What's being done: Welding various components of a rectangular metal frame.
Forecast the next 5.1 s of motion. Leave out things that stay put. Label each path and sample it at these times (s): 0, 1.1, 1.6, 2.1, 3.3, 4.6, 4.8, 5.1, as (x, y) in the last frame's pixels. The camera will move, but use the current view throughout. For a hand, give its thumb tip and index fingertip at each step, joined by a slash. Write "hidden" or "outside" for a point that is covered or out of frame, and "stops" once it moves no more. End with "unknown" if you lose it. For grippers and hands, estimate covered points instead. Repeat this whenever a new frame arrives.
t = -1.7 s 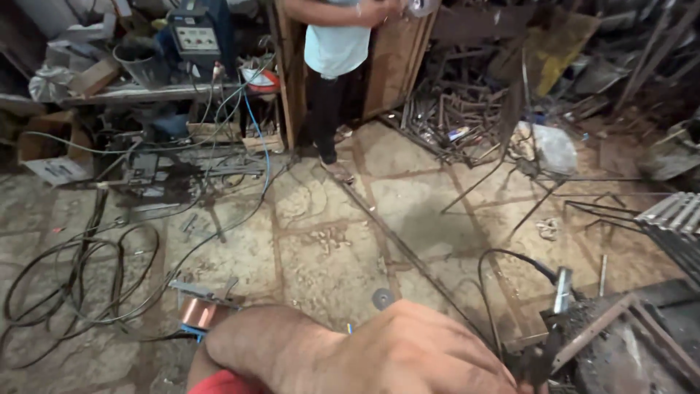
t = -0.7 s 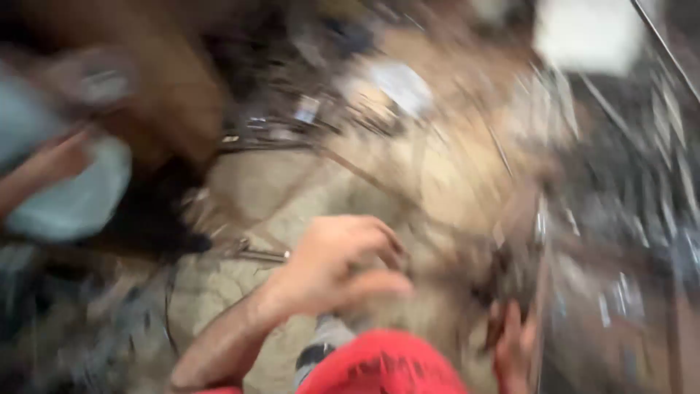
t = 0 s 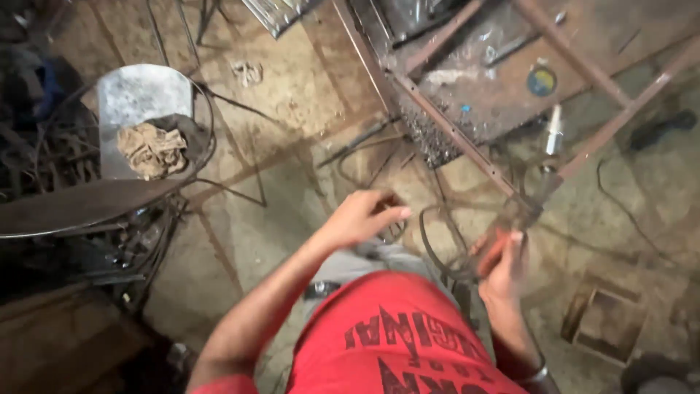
MIG welding torch with hose: (518, 213) (427, 147) (416, 129) (415, 127) (414, 119) stops
left hand: (407, 219)/(399, 215) (408, 114)/(409, 118) (413, 123)/(414, 121) (413, 132)/(416, 121) (412, 128)/(417, 120) stops
right hand: (518, 239)/(499, 235) (427, 156)/(415, 167) (418, 137)/(407, 150) (415, 134)/(405, 149) (413, 126)/(401, 142) stops

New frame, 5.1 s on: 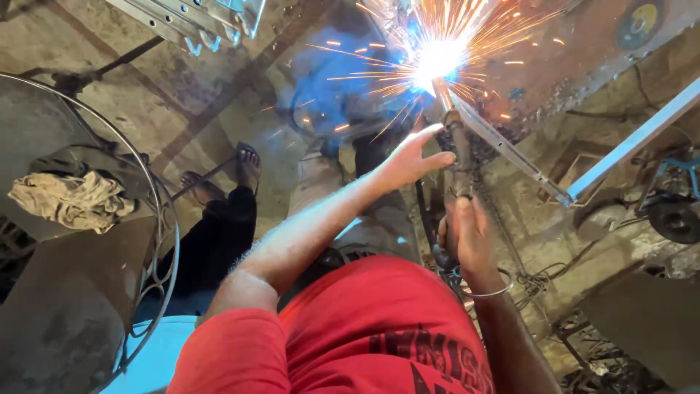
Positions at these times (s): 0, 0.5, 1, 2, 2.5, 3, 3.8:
right hand: (464, 200)/(450, 206) (466, 205)/(449, 218) (467, 205)/(450, 212) (468, 205)/(450, 210) (468, 202)/(448, 221) (468, 204)/(449, 218) (472, 203)/(455, 206)

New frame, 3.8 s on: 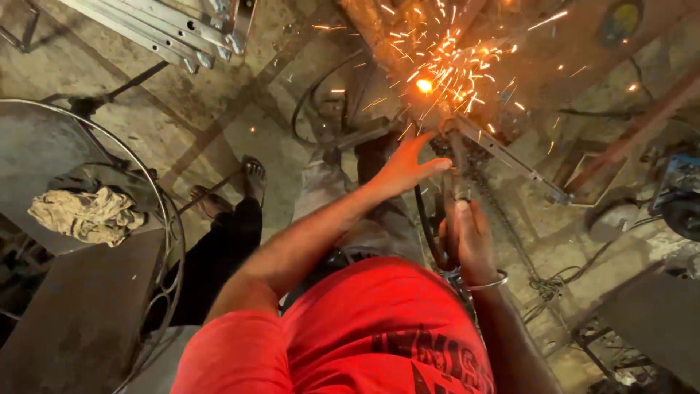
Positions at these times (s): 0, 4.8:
left hand: (446, 165)/(432, 130) outside

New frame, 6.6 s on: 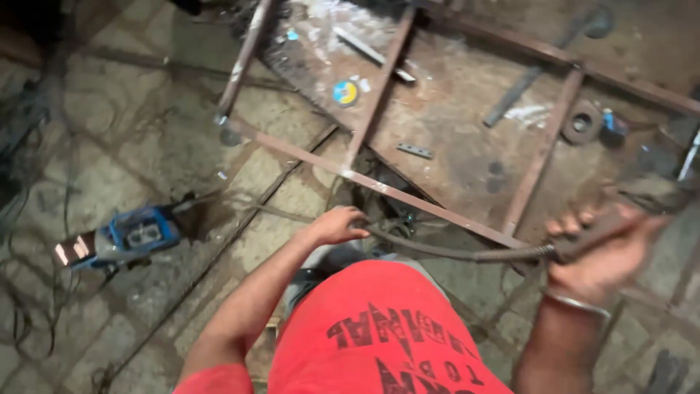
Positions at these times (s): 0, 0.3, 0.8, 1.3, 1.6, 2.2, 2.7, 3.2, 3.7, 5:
MIG welding torch with hose: (618, 219) (586, 157) (443, 39) (437, 33) (437, 35) (431, 32) stops
left hand: (363, 235)/(363, 218) (354, 167)/(358, 159) (394, 31)/(395, 39) (424, 23)/(409, 41) (430, 27)/(410, 42) (425, 26)/(411, 40) (422, 19)/(411, 38) (423, 21)/(413, 38) stops
right hand: (655, 225)/(608, 219) (631, 170)/(569, 165) (457, 30)/(441, 60) (441, 28)/(430, 54) (439, 31)/(430, 57) (432, 27)/(424, 54) stops

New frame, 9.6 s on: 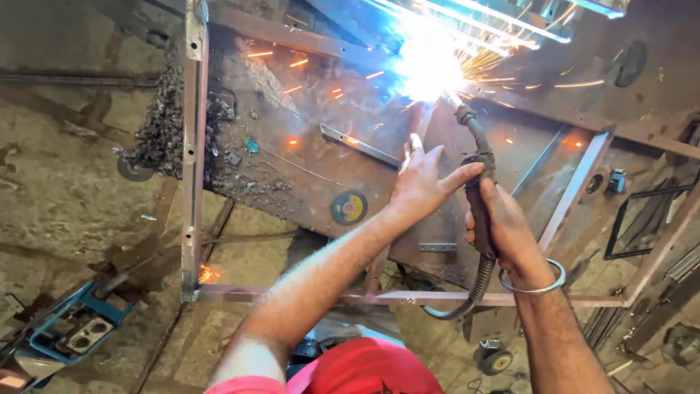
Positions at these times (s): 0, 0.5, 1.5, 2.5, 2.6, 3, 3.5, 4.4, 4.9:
MIG welding torch with hose: (479, 175) (482, 176) (481, 176) (479, 175) (479, 175) (479, 178) (535, 295) outside (678, 328)
left hand: (478, 172)/(437, 146) (478, 176)/(438, 148) (479, 173)/(440, 149) (478, 175)/(437, 147) (477, 173)/(436, 146) (473, 174)/(437, 144) (424, 242)/(411, 215) (444, 328)/(448, 321) (465, 301)/(459, 286)
right hand: (490, 180)/(473, 196) (491, 182)/(472, 199) (493, 181)/(472, 196) (492, 182)/(469, 198) (490, 180)/(467, 196) (488, 184)/(469, 202) (535, 315)/(500, 321) outside outside

